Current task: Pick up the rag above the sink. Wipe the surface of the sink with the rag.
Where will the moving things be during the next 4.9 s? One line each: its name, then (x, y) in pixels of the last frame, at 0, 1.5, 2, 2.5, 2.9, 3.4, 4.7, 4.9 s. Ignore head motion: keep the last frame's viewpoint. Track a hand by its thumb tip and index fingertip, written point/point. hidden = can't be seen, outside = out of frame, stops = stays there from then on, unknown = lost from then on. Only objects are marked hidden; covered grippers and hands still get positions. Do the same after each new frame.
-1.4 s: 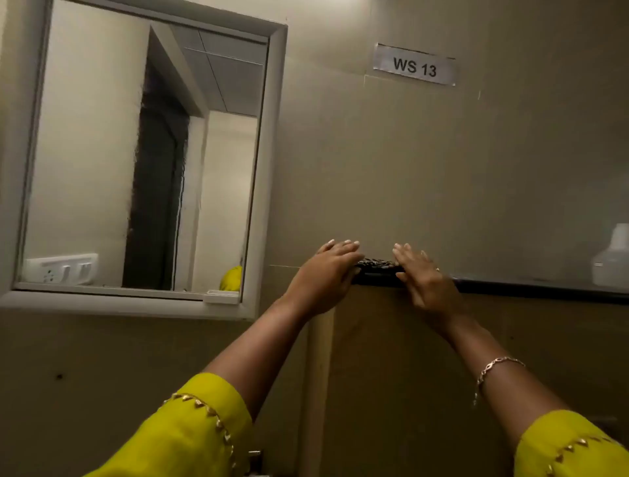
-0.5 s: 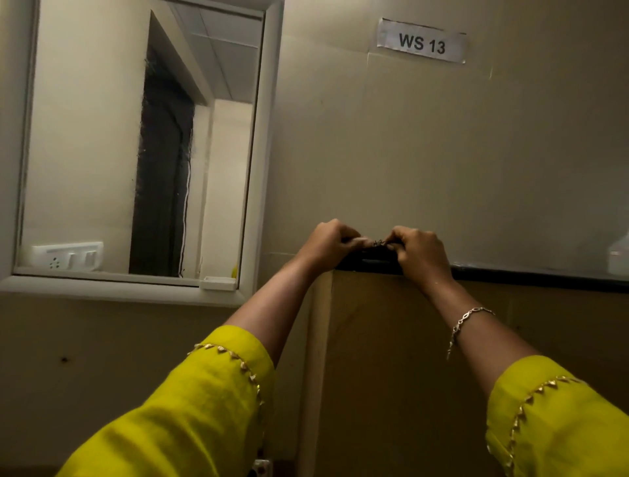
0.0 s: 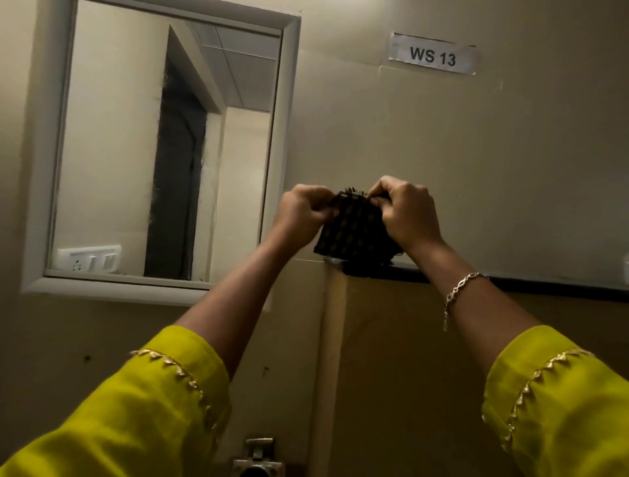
dark checkered rag: (358, 228) outside outside outside outside outside outside outside
left hand: (335, 208)/(338, 199) outside outside outside outside outside outside outside
right hand: (374, 194)/(370, 196) outside outside outside outside outside outside outside

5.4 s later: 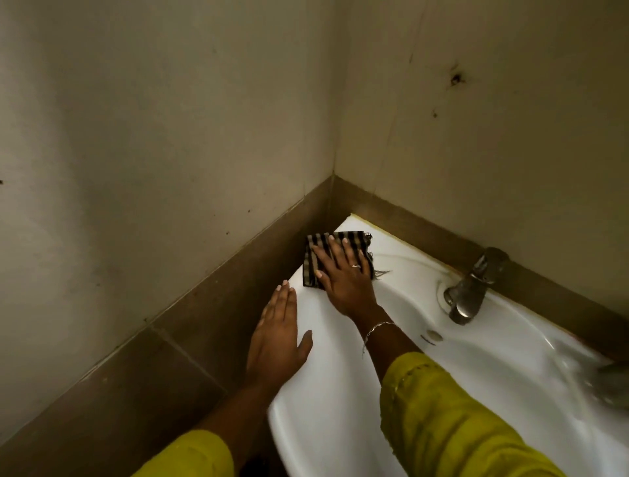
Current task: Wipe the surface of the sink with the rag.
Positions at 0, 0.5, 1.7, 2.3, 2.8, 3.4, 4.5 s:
dark checkered rag: (338, 259) (415, 280) (335, 254) (417, 286) (338, 265) (314, 276) (302, 431)
left hand: (311, 329)/(290, 296) (291, 325)/(287, 290) (284, 358)/(289, 308) (283, 320)/(276, 287) (285, 316)/(273, 290) (258, 298)/(267, 291) (301, 380)/(282, 357)
right hand: (319, 269)/(320, 248) (392, 291)/(410, 263) (307, 256)/(306, 242) (389, 299)/(406, 268) (310, 267)/(317, 252) (287, 270)/(308, 243) (270, 439)/(281, 379)

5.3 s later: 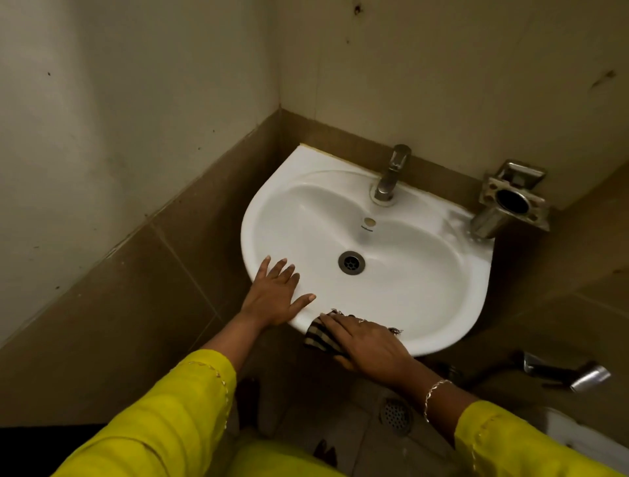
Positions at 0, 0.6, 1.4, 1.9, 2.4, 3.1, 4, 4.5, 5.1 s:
dark checkered rag: (344, 334) (453, 326) (456, 301) (464, 270) (462, 235) (443, 215) (438, 230) (376, 214) (340, 180)
left hand: (315, 293)/(298, 271) (318, 300)/(298, 272) (320, 285)/(293, 256) (315, 265)/(287, 261) (304, 243)/(283, 250) (306, 247)/(286, 252) (302, 244)/(285, 253) (299, 241)/(284, 240) (294, 233)/(279, 221)
right hand: (336, 370)/(326, 320) (450, 362)/(423, 321) (435, 307)/(469, 285) (455, 283)/(480, 255) (450, 247)/(470, 239) (424, 212)/(453, 204) (422, 254)/(433, 231) (363, 245)/(365, 215) (321, 190)/(332, 167)

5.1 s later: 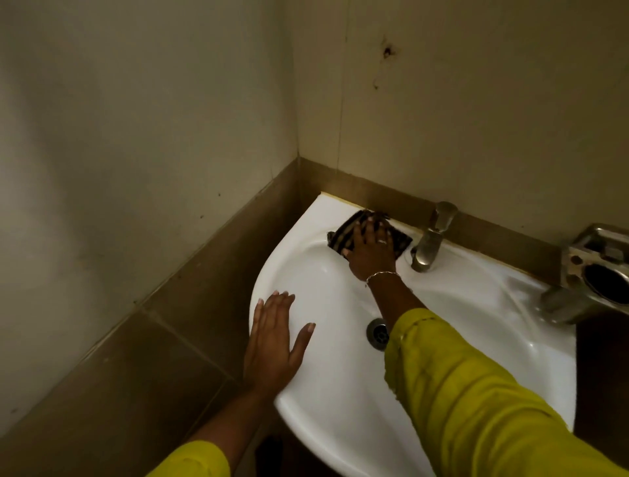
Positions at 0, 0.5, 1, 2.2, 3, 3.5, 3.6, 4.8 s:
dark checkered rag: (369, 236) (314, 249) (280, 282) (296, 372) (402, 460) (511, 438) (519, 409) (472, 317)
left hand: (311, 318)/(295, 295) (305, 317)/(277, 282) (288, 309)/(254, 283) (299, 315)/(271, 288) (300, 330)/(269, 289) (296, 332)/(269, 290) (296, 333)/(270, 290) (301, 323)/(269, 291)
right hand: (346, 248)/(358, 220) (297, 262)/(297, 232) (285, 274)/(284, 254) (257, 383)/(262, 335) outside/(353, 422) outside/(454, 432) (513, 449)/(468, 411) (513, 356)/(485, 348)

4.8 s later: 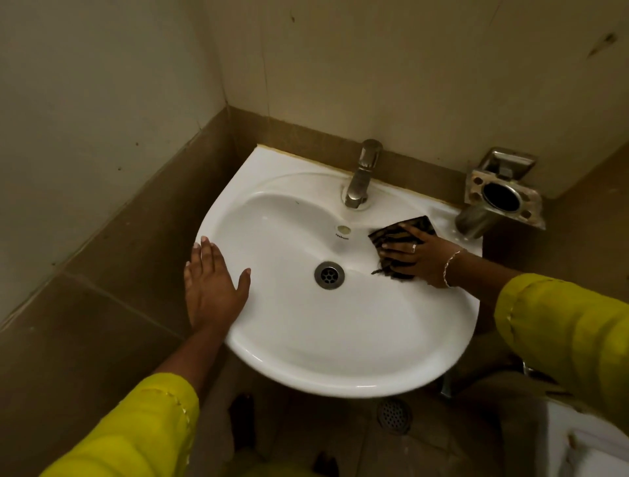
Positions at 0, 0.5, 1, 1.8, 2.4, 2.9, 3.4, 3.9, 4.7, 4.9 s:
dark checkered rag: (403, 247) (432, 297) (348, 353) (242, 272) (295, 211) (329, 228) (299, 239) (240, 263) (276, 335) (295, 348)
left hand: (246, 270)/(210, 245) (244, 264)/(209, 243) (231, 259)/(209, 242) (220, 257)/(208, 240) (223, 254)/(209, 240) (225, 256)/(208, 242) (221, 254)/(207, 241) (227, 253)/(209, 242) (231, 257)/(208, 241) (215, 275)/(205, 240)
right hand: (436, 273)/(415, 271) (426, 326)/(407, 309) (366, 354)/(373, 362) (220, 287)/(219, 261) (295, 228)/(274, 208) (329, 247)/(314, 217) (284, 259)/(284, 239) (231, 264)/(226, 244) (267, 338)/(257, 314) (290, 350)/(277, 330)

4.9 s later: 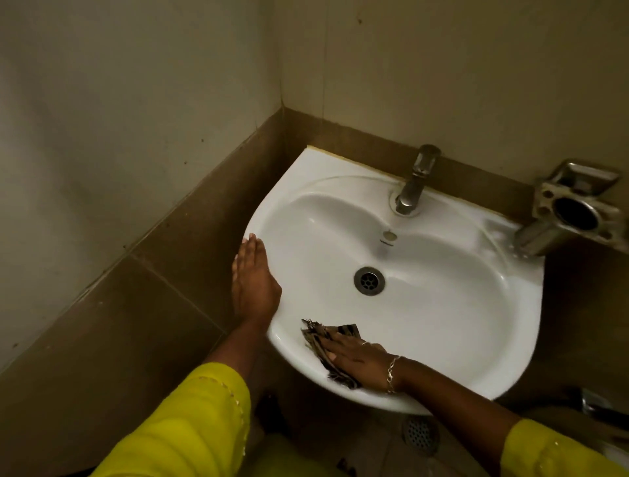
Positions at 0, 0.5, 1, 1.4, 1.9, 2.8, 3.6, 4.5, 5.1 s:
dark checkered rag: (334, 351) (440, 362) (483, 296) (429, 247) (394, 239) (445, 315) (312, 323) (344, 228) (372, 248)
left hand: (261, 270)/(254, 235) (258, 275)/(254, 237) (260, 273)/(253, 238) (262, 274)/(255, 239) (261, 272)/(255, 239) (262, 272)/(255, 238) (273, 256)/(257, 238) stops
right hand: (329, 353)/(316, 331) (411, 371)/(394, 348) (475, 318)/(476, 314) (465, 275)/(416, 253) (417, 253)/(390, 245) (430, 332)/(408, 303) (308, 328)/(295, 303) (345, 235)/(329, 209) (367, 264)/(367, 244)

